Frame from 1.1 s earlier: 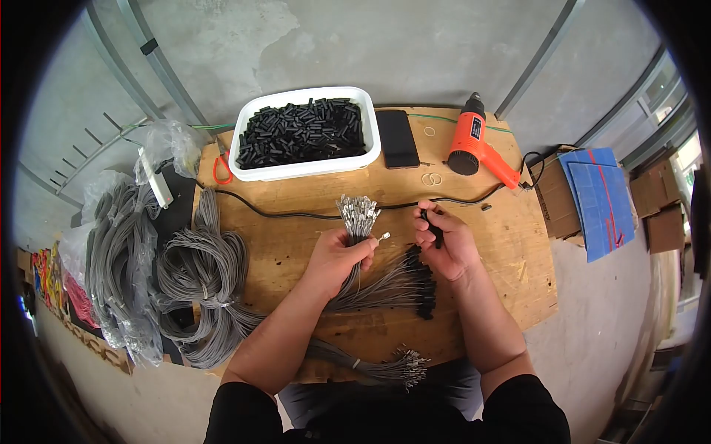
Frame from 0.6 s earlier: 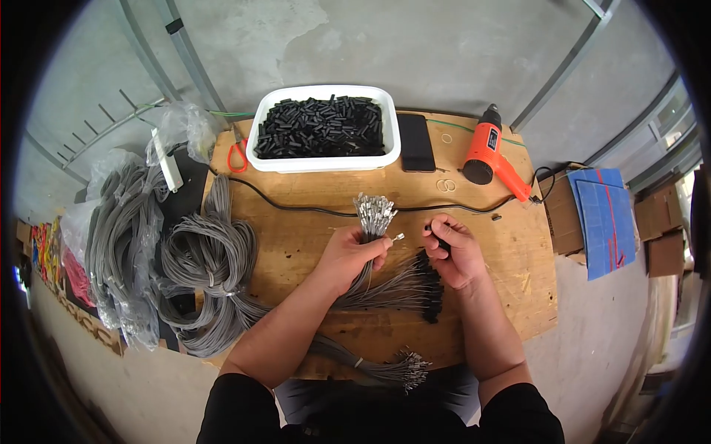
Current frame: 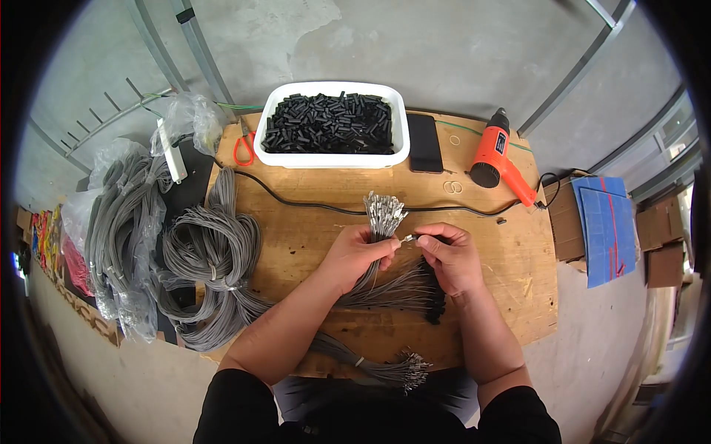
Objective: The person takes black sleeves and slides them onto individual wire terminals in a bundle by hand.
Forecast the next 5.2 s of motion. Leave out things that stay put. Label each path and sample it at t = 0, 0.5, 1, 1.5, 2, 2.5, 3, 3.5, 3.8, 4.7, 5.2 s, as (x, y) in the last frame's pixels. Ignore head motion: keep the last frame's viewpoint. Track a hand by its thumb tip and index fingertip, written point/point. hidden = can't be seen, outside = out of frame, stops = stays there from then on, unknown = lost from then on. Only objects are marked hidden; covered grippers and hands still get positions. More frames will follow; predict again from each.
bundle of grey wires with metal terminals: (382, 225) (385, 227) (387, 228) (386, 229) (389, 230) (395, 234) (394, 233) (390, 230) stops
handful of black sleeves: (440, 241) (442, 241) (442, 241) (440, 253) (438, 257) (449, 237) (446, 241) (444, 243) (459, 236) (442, 254) (443, 241)
small black sleeve: hidden hidden hidden hidden hidden hidden hidden hidden (452, 220) (424, 234) (416, 238)
left hand: (397, 244)/(397, 244) (400, 248)/(399, 249) (401, 248)/(399, 248) (401, 250)/(398, 248) (402, 252)/(401, 251) (407, 256)/(411, 250) (403, 251)/(407, 249) (402, 250)/(402, 249) stops
right hand: (423, 238)/(419, 230) (423, 238)/(419, 232) (425, 236)/(422, 234) (435, 231)/(425, 233) (428, 235)/(420, 240) (435, 233)/(430, 227) (425, 245)/(425, 237) (432, 243)/(429, 237) (459, 218)/(453, 209) (431, 236)/(425, 227) (424, 239)/(421, 229)

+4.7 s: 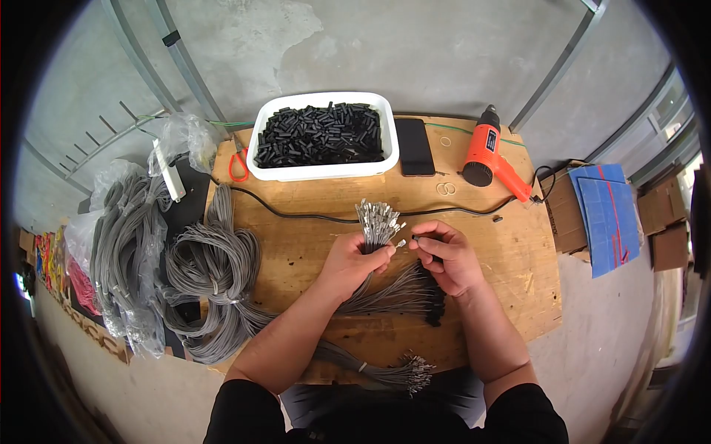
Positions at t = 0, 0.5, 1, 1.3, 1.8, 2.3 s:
small black sleeve: (417, 238) (410, 242) (408, 248) (409, 246) (415, 246) (408, 253)

